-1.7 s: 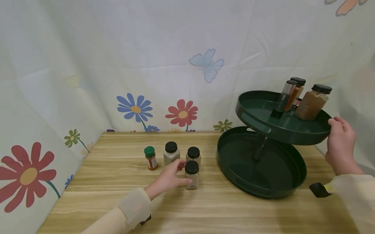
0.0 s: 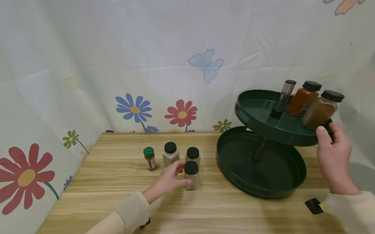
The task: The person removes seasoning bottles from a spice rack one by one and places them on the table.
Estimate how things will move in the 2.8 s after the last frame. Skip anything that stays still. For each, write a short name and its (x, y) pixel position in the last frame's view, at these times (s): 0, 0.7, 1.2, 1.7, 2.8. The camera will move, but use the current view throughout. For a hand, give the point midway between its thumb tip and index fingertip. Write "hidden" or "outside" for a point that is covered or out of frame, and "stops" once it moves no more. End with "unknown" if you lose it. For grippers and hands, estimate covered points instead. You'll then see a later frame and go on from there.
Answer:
right hand: (326, 125) (335, 118) unknown

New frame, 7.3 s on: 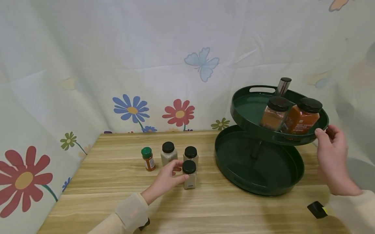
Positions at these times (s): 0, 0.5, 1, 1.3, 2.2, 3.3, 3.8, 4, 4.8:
brown spice jar with black lid: (275, 114) (275, 114) (275, 114) (275, 114) (275, 114) (275, 114) (275, 114) (275, 114) (254, 109)
left hand: (189, 167) (191, 161) (201, 151) (211, 148) (227, 134) (243, 121) (247, 116) (250, 115) (256, 112)
right hand: (324, 125) (327, 117) (317, 116) (319, 117) (317, 120) (312, 122) stops

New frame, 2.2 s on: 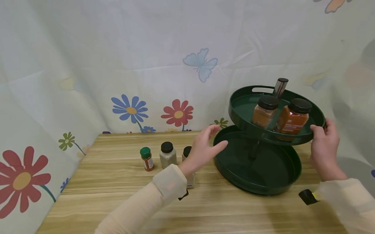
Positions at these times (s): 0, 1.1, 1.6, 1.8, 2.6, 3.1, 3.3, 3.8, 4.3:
brown spice jar with black lid: (265, 112) (265, 112) (265, 112) (265, 112) (254, 109) (254, 108) (254, 108) (254, 108) (257, 106)
left hand: (225, 133) (241, 120) (245, 116) (248, 115) (254, 112) (256, 112) stops

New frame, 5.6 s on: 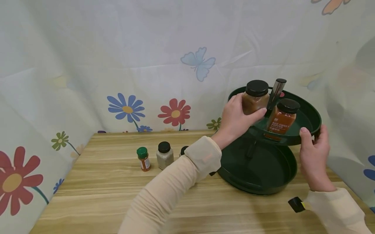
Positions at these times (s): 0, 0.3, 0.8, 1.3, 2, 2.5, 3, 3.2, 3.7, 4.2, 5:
brown spice jar with black lid: (255, 99) (249, 102) (236, 110) (227, 119) (217, 130) (208, 137) (196, 141) (192, 143) (183, 149) (176, 153) (166, 160)
left hand: (258, 104) (253, 107) (241, 112) (231, 121) (221, 133) (213, 138) (202, 142) (199, 144) (190, 148) (182, 152) (174, 159)

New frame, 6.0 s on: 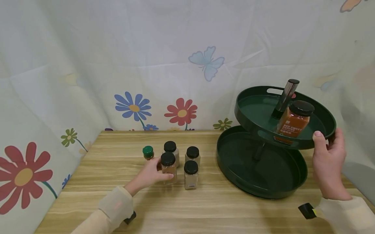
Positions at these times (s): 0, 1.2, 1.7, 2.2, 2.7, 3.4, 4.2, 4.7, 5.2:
brown spice jar with black lid: (169, 168) (171, 172) (170, 172) (170, 172) (170, 173) (172, 178) stops
right hand: (319, 127) (319, 128) (319, 128) (319, 128) (319, 128) (335, 121) (329, 114) (325, 117) (322, 123)

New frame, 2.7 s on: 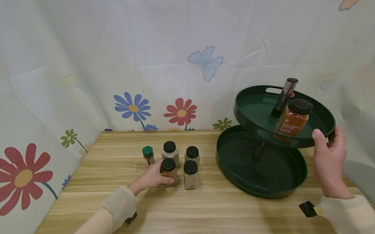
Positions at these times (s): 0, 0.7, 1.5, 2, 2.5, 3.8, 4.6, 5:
left hand: (176, 168) (174, 169) (173, 166) (175, 164) (175, 162) (186, 155) (200, 151) (205, 148)
right hand: (319, 126) (334, 120) (329, 113) (324, 115) (321, 121) (317, 125) stops

